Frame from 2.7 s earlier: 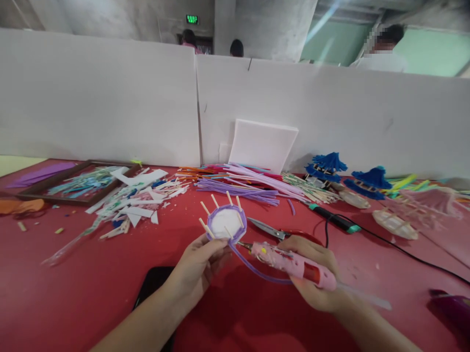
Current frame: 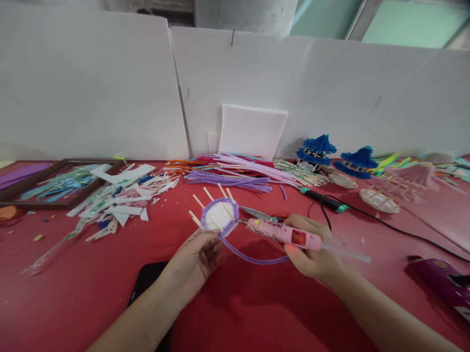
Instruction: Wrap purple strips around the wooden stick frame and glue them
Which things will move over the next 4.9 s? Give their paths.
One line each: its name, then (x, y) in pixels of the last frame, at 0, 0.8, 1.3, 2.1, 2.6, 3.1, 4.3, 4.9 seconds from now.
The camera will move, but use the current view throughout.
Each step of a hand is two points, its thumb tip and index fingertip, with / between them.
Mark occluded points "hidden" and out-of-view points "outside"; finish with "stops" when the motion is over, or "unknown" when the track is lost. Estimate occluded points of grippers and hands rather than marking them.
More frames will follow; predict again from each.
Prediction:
round white frame with wooden sticks and purple rim: (220, 217) (214, 214) (221, 216) (228, 223) (230, 224) (232, 228) (237, 246) (241, 233)
purple pipe cleaner strip: (252, 260) (258, 249) (245, 251) (248, 242) (248, 242) (247, 245) (255, 264) (255, 252)
pink hot glue gun: (285, 235) (303, 220) (307, 220) stops
left hand: (216, 235)/(214, 232) (213, 230)/(211, 229) (224, 234)/(219, 231) (232, 240)/(226, 232) (234, 241)/(229, 226) (236, 244)/(235, 233) (229, 261)/(239, 235) (240, 250)/(223, 219)
right hand: (291, 240)/(293, 246) (318, 212)/(298, 198) (247, 256)/(239, 248) (263, 239)/(257, 243) (262, 239)/(257, 242) (263, 239)/(257, 242) (257, 264)/(251, 251) (259, 251)/(258, 247)

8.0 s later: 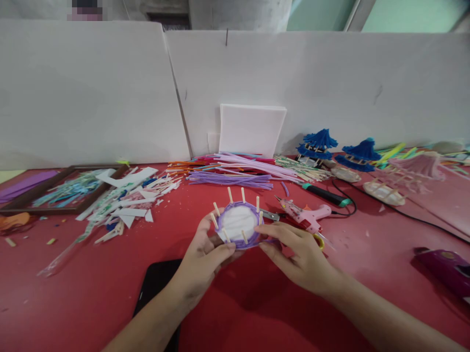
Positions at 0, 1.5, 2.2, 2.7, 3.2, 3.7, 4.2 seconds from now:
round white frame with wooden sticks and purple rim: (239, 224) (251, 209) (252, 207) (253, 206) (253, 207) (238, 229) (236, 232)
purple pipe cleaner strip: (256, 242) (258, 230) (258, 228) (258, 227) (258, 229) (250, 250) (252, 251)
left hand: (239, 241)/(220, 209) (221, 222)/(221, 225) (183, 206)/(167, 205) (189, 205)/(179, 196) (181, 210)/(175, 191) (249, 262)/(217, 203) (245, 258)/(228, 215)
right hand: (265, 244)/(252, 231) (267, 229)/(263, 226) (268, 227)/(264, 225) (267, 229)/(265, 225) (267, 229)/(264, 226) (258, 251)/(249, 245) (255, 256)/(247, 250)

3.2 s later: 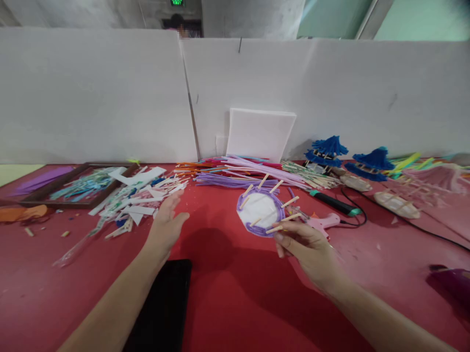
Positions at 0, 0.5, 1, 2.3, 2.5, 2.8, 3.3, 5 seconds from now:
round white frame with wooden sticks and purple rim: (260, 211) (245, 232) (243, 235) (241, 233) (238, 230) (241, 233) (240, 232) (222, 223)
purple pipe cleaner strip: (264, 233) (256, 254) (258, 255) (265, 254) (262, 251) (258, 255) (258, 254) (270, 252)
left hand: (189, 210)/(184, 191) (256, 266)/(224, 205) (251, 261)/(235, 217) (251, 256)/(231, 210) (248, 250)/(231, 209) (249, 253)/(236, 218) (250, 253)/(231, 211) (233, 241)/(211, 209)
right hand: (274, 234)/(270, 230) (264, 255)/(255, 249) (261, 261)/(253, 253) (266, 257)/(262, 254) (267, 252)/(262, 253) (261, 255)/(259, 256) (263, 257)/(256, 257) unknown

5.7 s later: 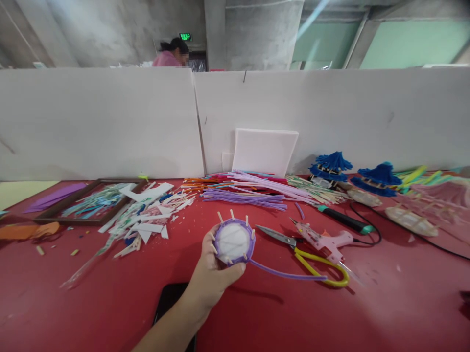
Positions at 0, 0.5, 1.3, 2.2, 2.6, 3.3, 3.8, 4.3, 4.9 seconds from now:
round white frame with wooden sticks and purple rim: (234, 242) (232, 237) (243, 241) (248, 246) (249, 248) (247, 247) (247, 246) stops
purple pipe cleaner strip: (286, 276) (283, 269) (309, 295) (326, 323) (331, 328) (325, 322) (322, 319) (321, 320) (317, 307)
pink hot glue gun: (327, 242) (327, 242) (331, 271) (327, 284) (329, 284) (329, 273) (330, 269) (333, 264) (308, 238)
left hand: (247, 261)/(223, 226) (245, 257)/(220, 223) (253, 266)/(233, 221) (254, 276)/(237, 226) (255, 279)/(238, 226) (253, 275)/(237, 227) (254, 275)/(238, 227) (253, 275)/(236, 226) (252, 272)/(236, 225)

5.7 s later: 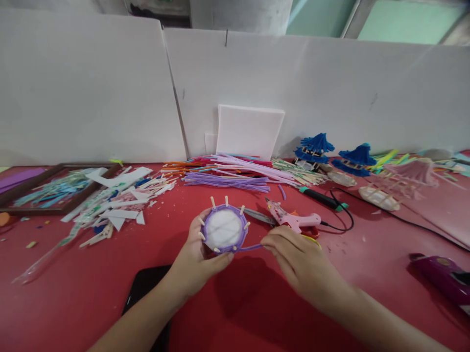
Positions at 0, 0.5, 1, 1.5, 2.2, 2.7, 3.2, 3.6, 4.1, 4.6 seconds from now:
round white frame with wooden sticks and purple rim: (224, 229) (233, 240) (235, 243) (238, 249) (247, 245) (252, 230) (253, 228) (251, 230) (255, 222) (255, 225)
purple pipe cleaner strip: (253, 247) (257, 253) (256, 258) (258, 264) (266, 269) (267, 253) (266, 251) (266, 251) (269, 244) (269, 247)
left hand: (235, 251)/(216, 209) (238, 265)/(222, 215) (240, 272)/(232, 219) (239, 280)/(239, 226) (215, 252)/(227, 212) (210, 227)/(204, 226) (214, 227)/(220, 226) (232, 242)/(229, 254) (218, 233)/(212, 252) (218, 233)/(218, 232)
right hand: (276, 246)/(261, 252) (274, 241)/(262, 248) (277, 242)/(263, 250) (270, 246)/(265, 249) (278, 259)/(267, 250) (279, 244)/(273, 240) (279, 242)/(270, 237) (275, 246)/(266, 240) (282, 238)/(274, 235) (280, 241)/(273, 237)

